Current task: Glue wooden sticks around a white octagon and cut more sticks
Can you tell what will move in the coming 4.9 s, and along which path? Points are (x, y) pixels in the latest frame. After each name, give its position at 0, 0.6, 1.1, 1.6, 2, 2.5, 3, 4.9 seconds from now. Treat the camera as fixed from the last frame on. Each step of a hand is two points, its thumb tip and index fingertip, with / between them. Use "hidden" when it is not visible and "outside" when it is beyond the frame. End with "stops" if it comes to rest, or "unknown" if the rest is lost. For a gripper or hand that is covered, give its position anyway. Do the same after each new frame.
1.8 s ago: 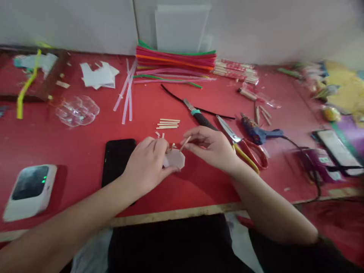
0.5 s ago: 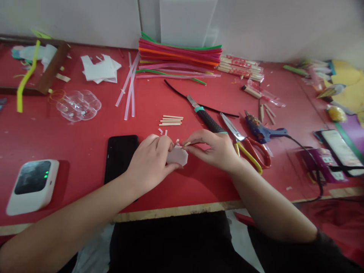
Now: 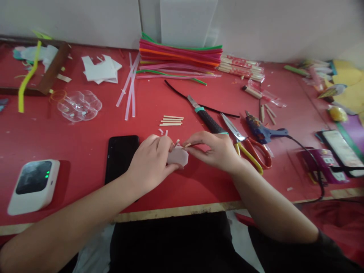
white octagon: (178, 158) (178, 157) (178, 157) (178, 157) (178, 157) (178, 157) (178, 157) (167, 133)
blue hot glue gun: (262, 131) (262, 131) (262, 131) (262, 131) (262, 131) (262, 131) (262, 131) (236, 150)
short wooden stick: (186, 146) (186, 146) (186, 145) (187, 146) (188, 144) (187, 144) (186, 144) (161, 135)
left hand: (177, 165)/(171, 152) (177, 165)/(171, 152) (178, 165)/(171, 152) (178, 165)/(171, 153) (177, 166)/(171, 153) (177, 167)/(170, 153) (178, 166)/(169, 154) (169, 133)/(166, 124)
right hand: (187, 149)/(187, 147) (186, 149)/(187, 147) (186, 148)/(187, 146) (186, 149)/(186, 147) (188, 147)/(186, 146) (188, 147)/(185, 147) (186, 148)/(186, 147) (214, 159)/(218, 148)

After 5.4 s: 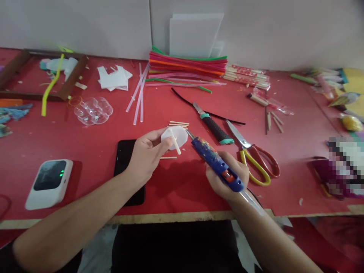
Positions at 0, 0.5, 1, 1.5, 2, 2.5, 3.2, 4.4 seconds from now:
short wooden stick: (176, 143) (179, 146) (180, 146) (181, 147) (181, 148) (182, 148) (182, 147) (164, 126)
right hand: (208, 168)/(207, 161) (207, 169)/(207, 163) (207, 168)/(208, 163) (209, 168)/(209, 165) (209, 168)/(211, 166) (209, 169)/(212, 167) (208, 168)/(208, 163) (203, 152)/(202, 153)

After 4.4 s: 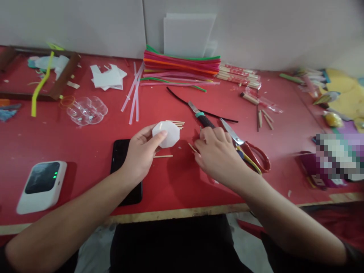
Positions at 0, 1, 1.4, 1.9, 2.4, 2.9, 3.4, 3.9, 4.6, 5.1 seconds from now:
white octagon: (166, 134) (162, 134) (165, 136) (170, 138) (172, 139) (172, 139) (172, 139) (171, 140) (172, 140) (177, 146)
short wooden stick: (160, 125) (152, 124) (159, 123) (172, 139) (175, 146) (175, 146) (176, 146) (175, 144) (177, 144) (176, 127)
short wooden stick: (193, 149) (199, 143) (204, 126) (194, 139) (191, 147) (190, 148) (189, 146) (190, 147) (190, 147) (188, 134)
left hand: (167, 131)/(167, 124) (163, 128)/(163, 125) (167, 132)/(166, 126) (173, 138)/(170, 129) (175, 139)/(173, 131) (174, 139)/(173, 132) (175, 140)/(174, 132) stops
right hand: (199, 150)/(198, 150) (195, 146)/(204, 140) (205, 123)/(207, 121) (193, 148)/(198, 142) (187, 149)/(190, 157) (186, 152)/(186, 160) (186, 152)/(186, 157) (187, 152)/(186, 157) (185, 150)/(187, 153) (189, 139)/(189, 130)

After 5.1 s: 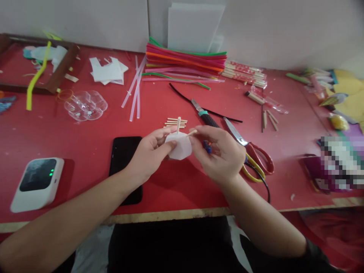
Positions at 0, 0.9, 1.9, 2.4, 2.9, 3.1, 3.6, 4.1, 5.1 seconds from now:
white octagon: (179, 146) (179, 147) (179, 172) stops
blue hot glue gun: (209, 147) (209, 147) (209, 147) (209, 147) (209, 147) (209, 147) (209, 147) (209, 147) (226, 156)
short wooden stick: (179, 125) (182, 131) (174, 158) (175, 161) (176, 161) (177, 161) (178, 161) (177, 162) (176, 164)
short wooden stick: (192, 133) (194, 133) (184, 159) stops
left hand: (178, 140)/(178, 128) (180, 143)/(180, 131) (174, 191)/(170, 160) (179, 178)/(173, 160) (169, 165)/(178, 156) (163, 170)/(180, 160) (166, 172)/(181, 163) (164, 175)/(176, 155) (175, 182)/(178, 160)
right hand: (193, 139)/(194, 130) (194, 135)/(191, 131) (185, 160)/(182, 159) (189, 160)/(185, 153) (193, 165)/(188, 159) (195, 164)/(186, 161) (192, 164)/(185, 161) (192, 164)/(185, 163) (227, 164)/(221, 152)

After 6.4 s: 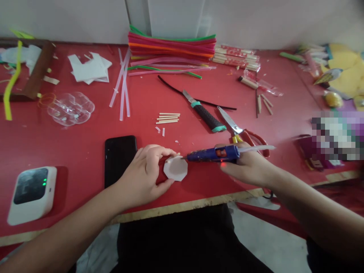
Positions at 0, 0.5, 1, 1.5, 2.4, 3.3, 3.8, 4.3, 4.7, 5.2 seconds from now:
white octagon: (175, 168) (176, 168) (175, 168) (175, 169) (176, 168) (174, 168) (170, 174) (172, 173) stops
blue hot glue gun: (214, 155) (215, 154) (215, 154) (214, 153) hidden (207, 143) stops
short wooden stick: (169, 160) (169, 161) (169, 161) (169, 161) (169, 162) (166, 165) (161, 171) (162, 170) stops
short wooden stick: (177, 155) (177, 155) (177, 155) (177, 155) (177, 155) (173, 155) (168, 160) (170, 160) stops
short wooden stick: hidden hidden hidden hidden hidden hidden (164, 151) (180, 131) (195, 149) (215, 129)
left hand: (172, 176)/(174, 154) (172, 176)/(173, 154) (172, 176)/(174, 154) (170, 176)/(173, 154) (171, 176)/(174, 154) (170, 179)/(173, 158) (166, 182)/(169, 163) (167, 182)/(171, 163) (171, 182)/(173, 157) (170, 181)/(173, 159)

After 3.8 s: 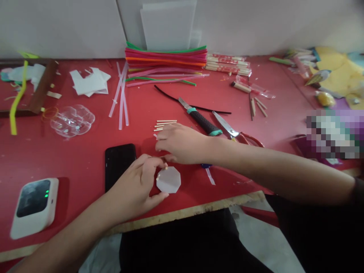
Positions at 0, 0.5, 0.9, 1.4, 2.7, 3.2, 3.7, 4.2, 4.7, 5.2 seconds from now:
white octagon: (168, 180) (170, 180) (171, 178) (171, 178) (172, 173) stops
short wooden stick: (159, 178) (160, 177) (162, 175) (162, 175) (164, 172) stops
short wooden stick: (163, 158) (176, 138) (190, 155) (206, 136) (180, 159) (182, 154) (176, 160) stops
left hand: (165, 189)/(167, 170) (166, 188)/(169, 169) (170, 188)/(171, 163) (169, 187)/(171, 165) (171, 185)/(167, 161) (174, 191)/(166, 160) (171, 186)/(167, 159) stops
right hand: (165, 155)/(164, 153) (185, 149)/(179, 147) (188, 158)/(183, 160) (201, 143)/(203, 143) (190, 154)/(190, 155) (189, 152)/(184, 147) (183, 160)/(176, 160) (183, 160)/(174, 162) (183, 163)/(175, 165) (182, 163)/(177, 165)

